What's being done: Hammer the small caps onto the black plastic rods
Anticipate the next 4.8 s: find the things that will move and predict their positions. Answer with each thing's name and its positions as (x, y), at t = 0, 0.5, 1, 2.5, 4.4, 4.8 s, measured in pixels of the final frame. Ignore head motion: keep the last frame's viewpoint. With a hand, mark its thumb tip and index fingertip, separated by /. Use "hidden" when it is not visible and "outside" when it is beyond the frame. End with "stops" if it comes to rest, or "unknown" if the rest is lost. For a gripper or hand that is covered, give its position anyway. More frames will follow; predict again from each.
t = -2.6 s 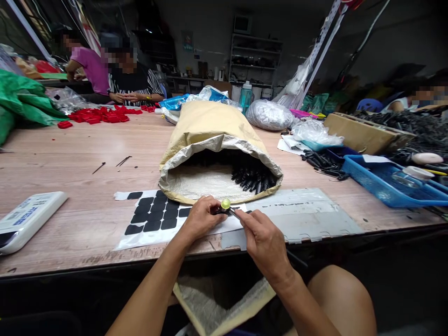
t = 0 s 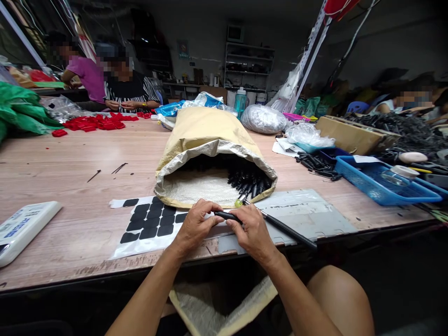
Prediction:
black plastic rod: (225, 216) (223, 210) (218, 208) (222, 214) hidden hidden
right hand: (229, 219)/(226, 215) (225, 220)/(221, 209) (261, 217)/(264, 207) (277, 222)/(269, 209) (265, 213)/(262, 206) (265, 213)/(262, 206)

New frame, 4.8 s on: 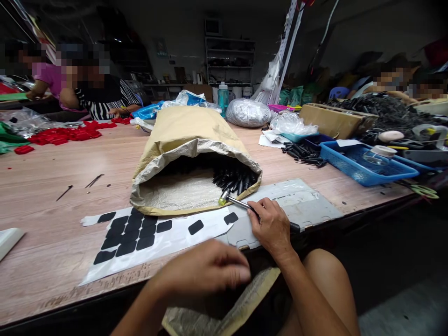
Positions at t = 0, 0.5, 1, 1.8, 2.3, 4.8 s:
black plastic rod: hidden hidden (206, 206) (205, 221) (206, 220) hidden
left hand: (246, 266)/(248, 270) (217, 178)/(217, 177) (204, 205)/(203, 210) (206, 224)/(204, 220) (207, 225)/(205, 219) (227, 308)/(230, 290)

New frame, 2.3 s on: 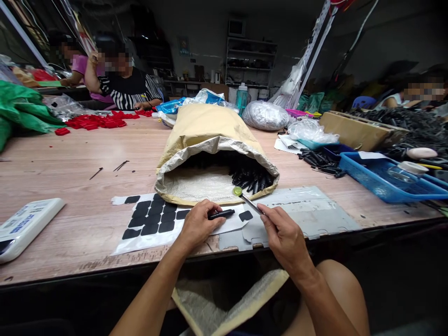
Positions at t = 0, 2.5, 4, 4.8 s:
small mallet with yellow tip and black handle: (265, 217) (270, 216) (269, 216) (254, 227)
left hand: (223, 218)/(221, 213) (237, 299)/(239, 284) (222, 215)/(222, 211) (222, 215)/(221, 212)
right hand: (265, 217)/(258, 204) (267, 216)/(262, 207) (268, 215)/(263, 207) (260, 232)/(248, 216)

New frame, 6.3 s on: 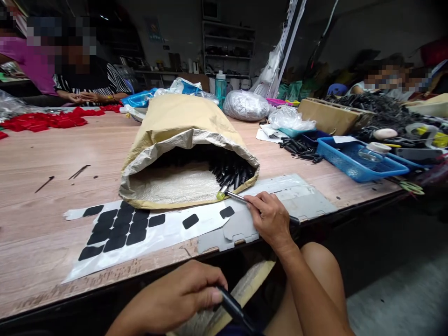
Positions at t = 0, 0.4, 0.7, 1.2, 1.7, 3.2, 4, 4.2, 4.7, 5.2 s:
small mallet with yellow tip and black handle: (252, 204) (254, 204) (253, 205) (255, 204) (252, 204) (242, 223) (255, 208) stops
black plastic rod: hidden hidden hidden hidden (204, 202) (201, 211) (204, 208) (206, 210) hidden hidden
right hand: (251, 204)/(245, 197) (250, 204)/(245, 197) (250, 204)/(245, 197) (250, 204)/(245, 198) (250, 204)/(246, 198) (247, 221)/(235, 210) (253, 208)/(247, 200) stops

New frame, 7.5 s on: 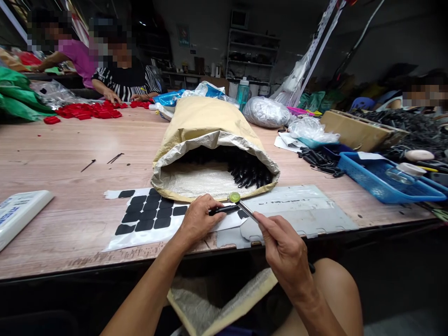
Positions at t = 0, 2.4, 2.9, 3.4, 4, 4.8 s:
small mallet with yellow tip and black handle: (262, 224) (272, 210) (270, 206) (271, 209) stops
bunch of black plastic rods: hidden hidden hidden (218, 174) (208, 179) (204, 179)
left hand: (224, 213)/(226, 209) (217, 147)/(209, 148) unknown
right hand: (265, 227)/(253, 213) (269, 209)/(265, 201) stops

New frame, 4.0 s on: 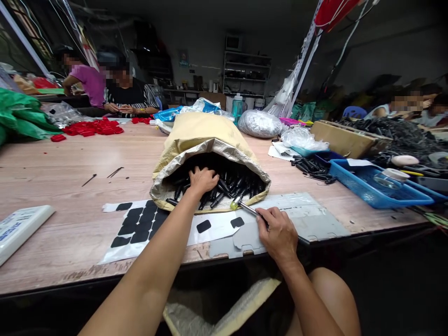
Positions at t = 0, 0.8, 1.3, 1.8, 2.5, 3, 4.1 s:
small mallet with yellow tip and black handle: (265, 218) (263, 219) (264, 220) (250, 246) (256, 251) (278, 225) (278, 225)
black plastic rod: hidden (217, 204) (219, 223) (219, 225) (219, 226) (216, 224) hidden
left hand: (219, 176)/(216, 176) (218, 207)/(216, 207) (221, 228)/(221, 222) (221, 230)/(222, 225) (220, 230)/(221, 225) (215, 230)/(217, 221) (225, 306)/(235, 289)
right hand: (261, 217)/(257, 210) (259, 217)/(258, 210) (262, 217)/(260, 217) (249, 244)/(240, 225) (255, 248)/(245, 229) (273, 223)/(267, 215) (272, 222)/(267, 213)

